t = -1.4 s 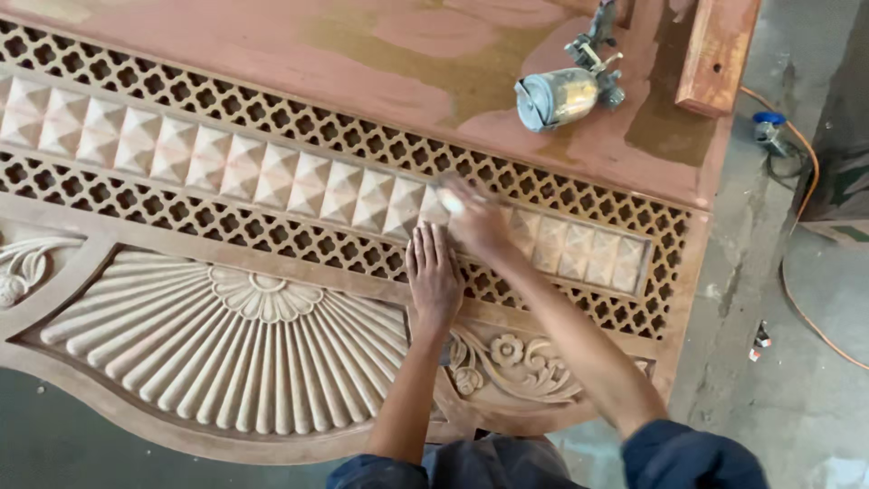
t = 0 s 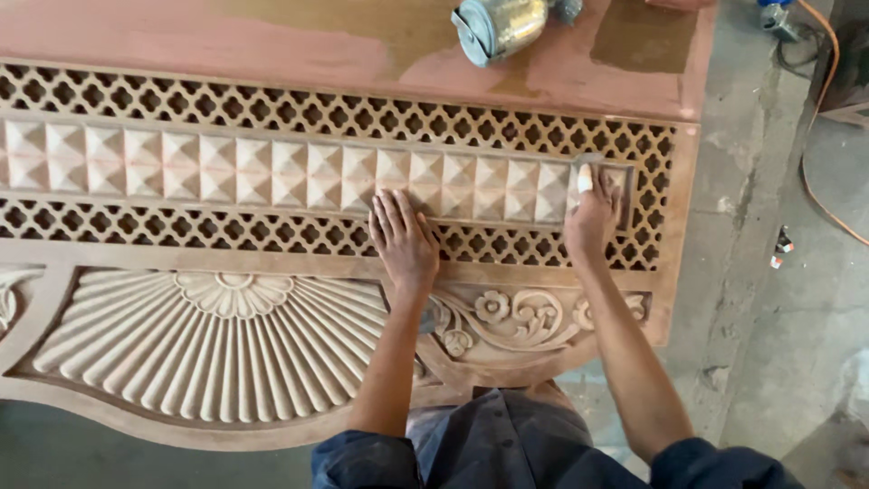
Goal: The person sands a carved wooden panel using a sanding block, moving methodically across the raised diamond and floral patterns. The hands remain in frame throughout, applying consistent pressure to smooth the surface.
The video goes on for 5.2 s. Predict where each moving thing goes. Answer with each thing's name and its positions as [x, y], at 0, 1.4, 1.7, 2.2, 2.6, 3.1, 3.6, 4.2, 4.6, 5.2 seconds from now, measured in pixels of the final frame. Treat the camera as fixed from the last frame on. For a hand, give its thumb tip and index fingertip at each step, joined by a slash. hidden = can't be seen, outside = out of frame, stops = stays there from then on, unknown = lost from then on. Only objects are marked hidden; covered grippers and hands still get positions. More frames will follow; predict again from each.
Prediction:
grey folded sandpaper piece: [588, 170] [494, 162] [610, 160] [652, 177] [634, 173] [631, 172] [607, 316] [614, 280] [619, 255] [621, 255]
left hand: [419, 215]/[396, 192] [422, 218]/[399, 196] [533, 240]/[531, 204] [570, 240]/[562, 209] [567, 242]/[557, 210] [568, 243]/[559, 213] [586, 263]/[573, 230] [615, 291]/[608, 257] [642, 296]/[631, 257] [631, 309]/[626, 262]
right hand: [584, 171]/[577, 159] [497, 185]/[498, 164] [579, 189]/[593, 162] [627, 200]/[636, 176] [624, 196]/[627, 174] [629, 209]/[631, 179] [624, 323]/[609, 300] [684, 288]/[704, 268] [662, 269]/[683, 252] [663, 267]/[684, 251]

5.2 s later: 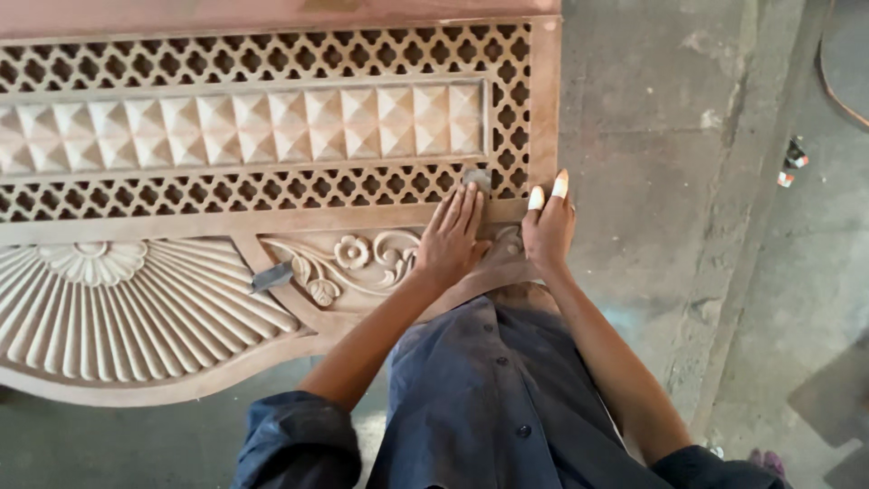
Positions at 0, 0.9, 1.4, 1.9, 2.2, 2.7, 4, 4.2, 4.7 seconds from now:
grey folded sandpaper piece: [475, 182] [451, 215] [452, 277] [528, 208] hidden hidden hidden hidden hidden
left hand: [494, 242]/[479, 189] [456, 230]/[455, 226] [416, 247]/[421, 251] [432, 244]/[427, 241] [480, 226]/[452, 198] [479, 226]/[457, 197] [479, 228]/[460, 196] [481, 233]/[461, 195] [479, 226]/[459, 195]
right hand: [536, 191]/[564, 170] [462, 244]/[459, 222] [477, 297]/[450, 273] [520, 224]/[524, 195] [511, 269]/[523, 220] [528, 208]/[551, 166] [460, 104]/[465, 67] [548, 92]/[563, 38] [502, 102]/[520, 62]

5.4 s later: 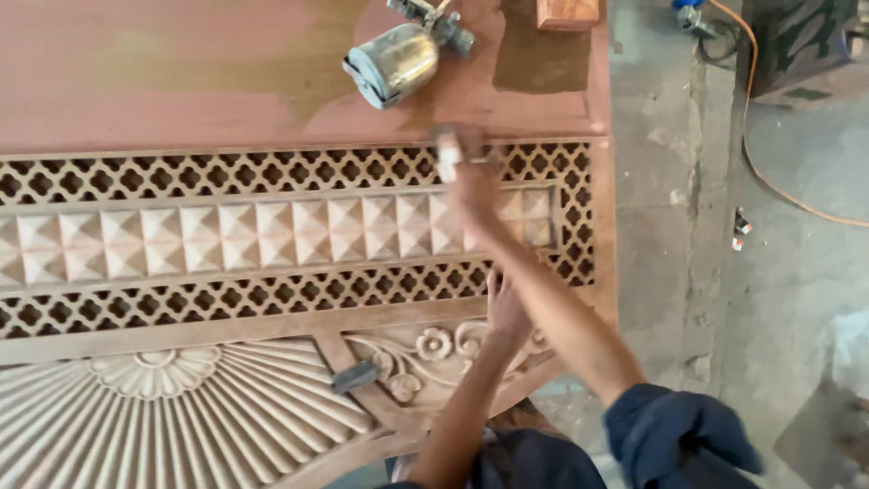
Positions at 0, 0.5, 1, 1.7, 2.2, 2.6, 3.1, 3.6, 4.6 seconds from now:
grey folded sandpaper piece: [447, 139] [353, 128] [273, 138] [184, 133] [118, 147] [218, 155] [212, 131] [192, 139] [52, 148]
left hand: [539, 291]/[527, 256] [262, 207]/[237, 175] [249, 208]/[229, 174] [228, 208]/[197, 174] outside outside outside outside outside
right hand: [464, 174]/[466, 143] [371, 153]/[365, 121] [295, 171]/[282, 132] [231, 153]/[218, 127] [144, 160]/[119, 131] [224, 172]/[221, 157] [211, 149]/[202, 119] [159, 160]/[176, 136] [29, 153]/[44, 126]

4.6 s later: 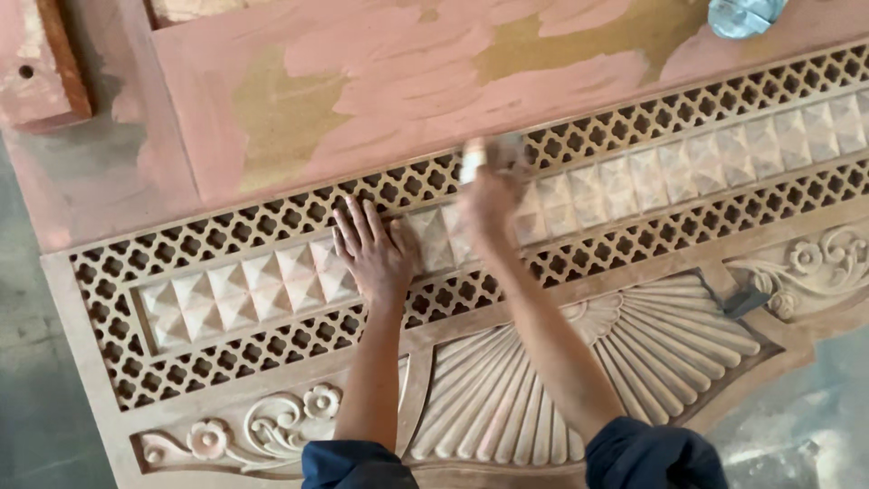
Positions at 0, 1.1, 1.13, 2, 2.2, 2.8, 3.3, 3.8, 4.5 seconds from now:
grey folded sandpaper piece: [502, 152] [385, 197] [364, 201] [284, 219] [225, 210] [147, 239] [125, 251] [154, 281] [168, 257]
left hand: [392, 222]/[363, 199] [358, 282]/[335, 238] [336, 286]/[312, 243] [188, 286]/[172, 260] [155, 270]/[145, 243] [114, 332]/[115, 311] [112, 336]/[109, 316] [97, 346]/[119, 315] [96, 356]/[122, 320]
right hand: [477, 161]/[495, 133] [373, 238]/[375, 205] [355, 243]/[351, 209] [277, 263]/[257, 239] [221, 251]/[201, 225] [157, 275]/[127, 260] [132, 292]/[113, 278] [182, 312]/[161, 306] [206, 291]/[200, 287]

